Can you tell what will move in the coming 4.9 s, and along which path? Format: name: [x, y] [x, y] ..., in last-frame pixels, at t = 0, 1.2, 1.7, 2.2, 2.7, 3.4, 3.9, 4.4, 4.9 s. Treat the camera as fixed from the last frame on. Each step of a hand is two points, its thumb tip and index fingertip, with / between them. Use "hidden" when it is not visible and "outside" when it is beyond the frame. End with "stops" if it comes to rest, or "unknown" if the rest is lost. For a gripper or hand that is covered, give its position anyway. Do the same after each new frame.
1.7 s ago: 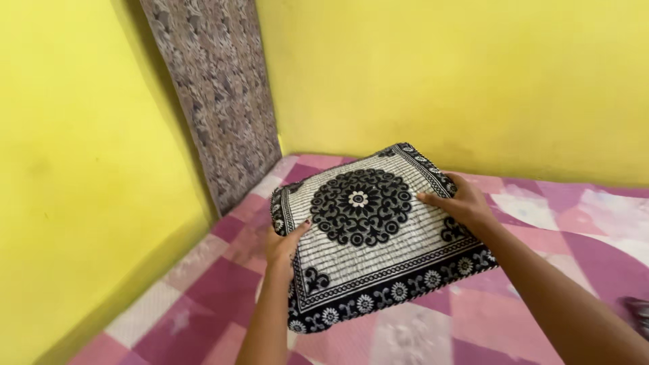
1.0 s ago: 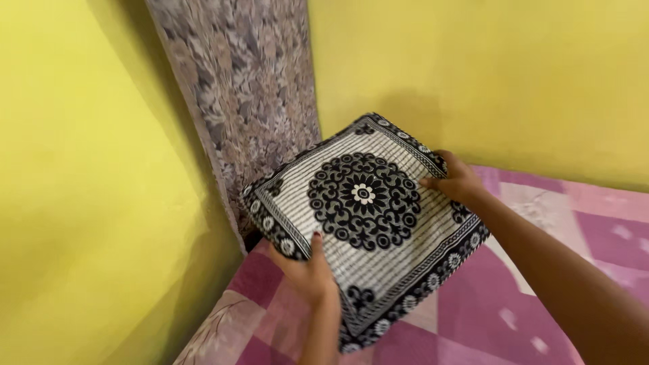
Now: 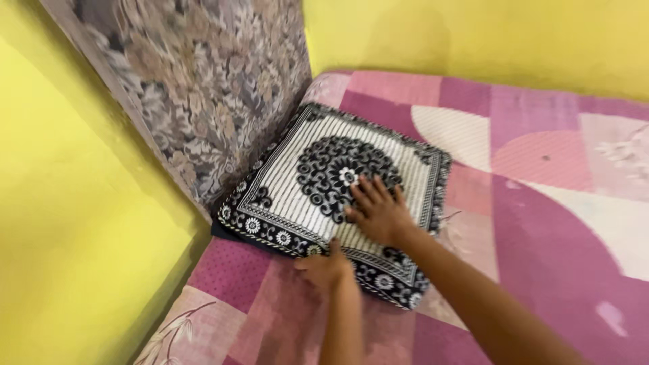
black and white patterned cushion: [343, 188] [362, 214] stops
left hand: [336, 240]/[305, 263] outside unknown
right hand: [345, 212]/[351, 185] outside unknown

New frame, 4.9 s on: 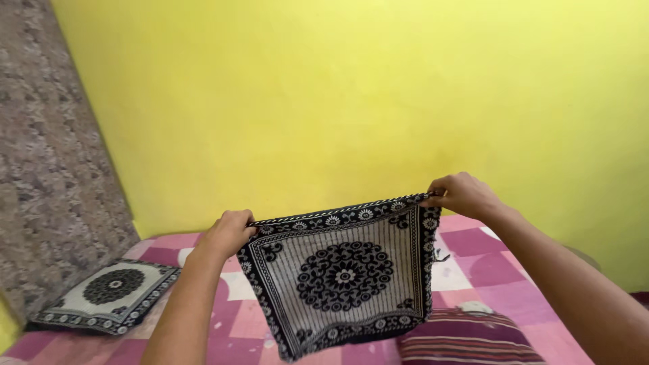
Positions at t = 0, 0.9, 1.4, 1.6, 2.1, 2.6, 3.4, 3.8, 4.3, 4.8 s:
black-backed patterned cushion cover: [345, 276] [256, 253] [262, 337] outside outside outside outside outside stops
left hand: [254, 232]/[251, 226] [216, 260]/[221, 255] outside outside outside outside outside outside outside outside
right hand: [422, 208]/[431, 199] [360, 232]/[363, 228] [382, 353]/[385, 343] outside outside outside outside outside outside outside

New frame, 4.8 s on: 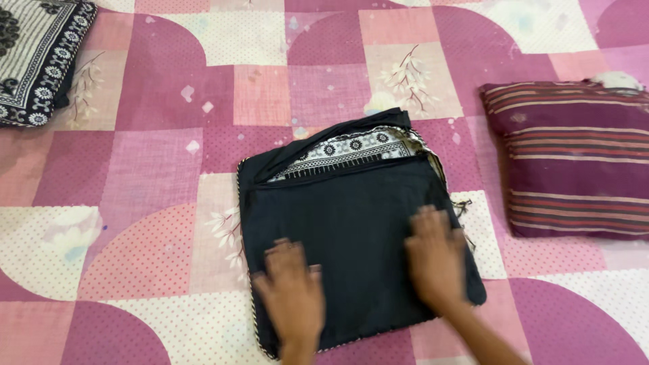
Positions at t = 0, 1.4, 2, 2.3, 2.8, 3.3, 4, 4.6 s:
black-backed patterned cushion cover: [355, 235] [350, 221] [347, 216] [421, 214] [493, 193] [505, 165] [429, 220] [362, 174]
left hand: [316, 270]/[292, 246] [346, 284]/[339, 250] [471, 188]/[477, 161] [542, 61]/[567, 13] unknown
right hand: [412, 242]/[419, 218] [447, 268]/[459, 249] [458, 209]/[464, 184] [539, 90]/[567, 42] [520, 181]/[524, 141] outside outside [476, 54]/[476, 47]

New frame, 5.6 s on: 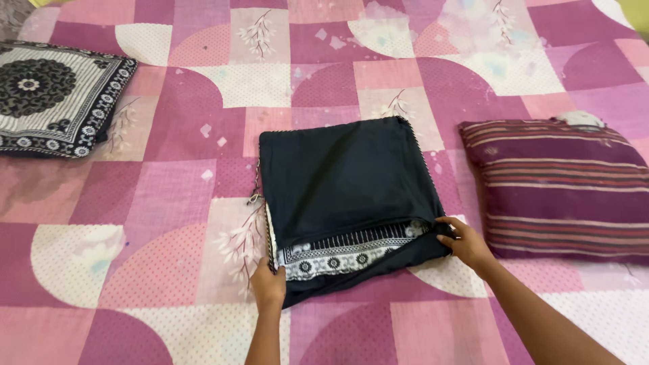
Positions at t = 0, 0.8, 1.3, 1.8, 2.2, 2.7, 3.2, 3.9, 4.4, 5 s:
black-backed patterned cushion cover: [350, 203] [351, 210] [356, 215] [356, 220] [352, 220] [357, 221] stops
left hand: [281, 266]/[270, 257] [281, 279]/[278, 284] [322, 280]/[309, 260] [327, 308]/[316, 279] [367, 288]/[364, 259] [358, 248]/[347, 226] [306, 215]/[287, 194] [347, 177]/[340, 156] [287, 216]/[267, 198] [353, 250]/[342, 227]
right hand: [439, 234]/[438, 220] [429, 257]/[430, 246] [388, 272]/[387, 267] [435, 297]/[437, 262] [372, 284]/[366, 257] [402, 233]/[400, 217] [410, 192]/[421, 169] [353, 176]/[351, 156] [422, 204]/[433, 179] [380, 250]/[382, 221]

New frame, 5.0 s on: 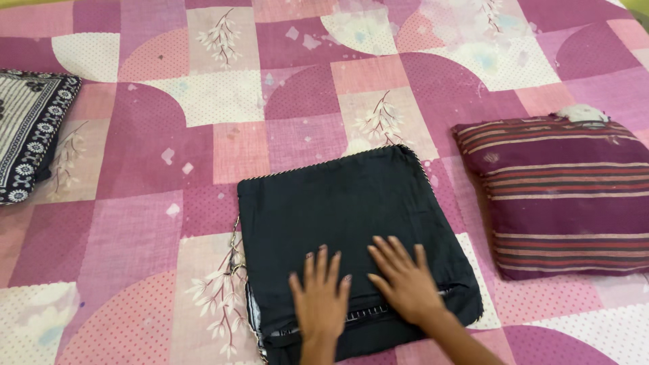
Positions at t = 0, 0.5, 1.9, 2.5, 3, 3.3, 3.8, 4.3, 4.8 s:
black-backed patterned cushion cover: [350, 251] [348, 252] [318, 245] stops
purple striped cushion: [568, 196] [568, 196] [568, 196] [528, 202] [531, 261] [569, 266] stops
left hand: [346, 279]/[332, 252] [363, 288]/[350, 263] [451, 223]/[421, 204] [445, 232]/[418, 218] [446, 294]/[419, 272] [491, 241]/[473, 209] [508, 223]/[490, 201] [480, 190]/[461, 171] [573, 216]/[544, 193]
right hand: [374, 276]/[374, 244] [369, 289]/[370, 260] [592, 213]/[607, 193] [586, 226]/[587, 220] [615, 295]/[611, 285] outside [591, 161]/[607, 135] [516, 202]/[517, 174] [580, 239]/[586, 216]

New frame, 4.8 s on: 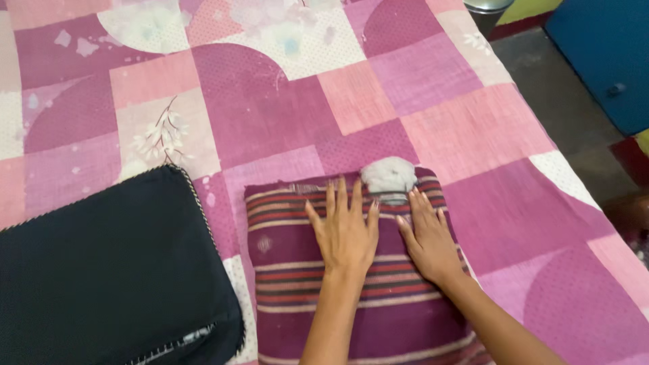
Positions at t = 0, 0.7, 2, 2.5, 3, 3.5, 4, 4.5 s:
purple striped cushion: [360, 276] [360, 276] [360, 276] [360, 276] [360, 276] [360, 276] [351, 264] [333, 183]
left hand: [375, 204]/[354, 179] [311, 280]/[287, 252] [271, 310]/[231, 292] [255, 280]/[214, 266] [254, 240]/[228, 221] [309, 214]/[287, 189] [274, 220]/[232, 221] [218, 146]/[199, 150]
right hand: [398, 222]/[411, 193] [359, 257]/[374, 220] [469, 265]/[496, 244] [462, 231]/[498, 218] [440, 197]/[462, 179] [351, 211]/[348, 182] [413, 209]/[429, 203] [423, 145]/[428, 135]

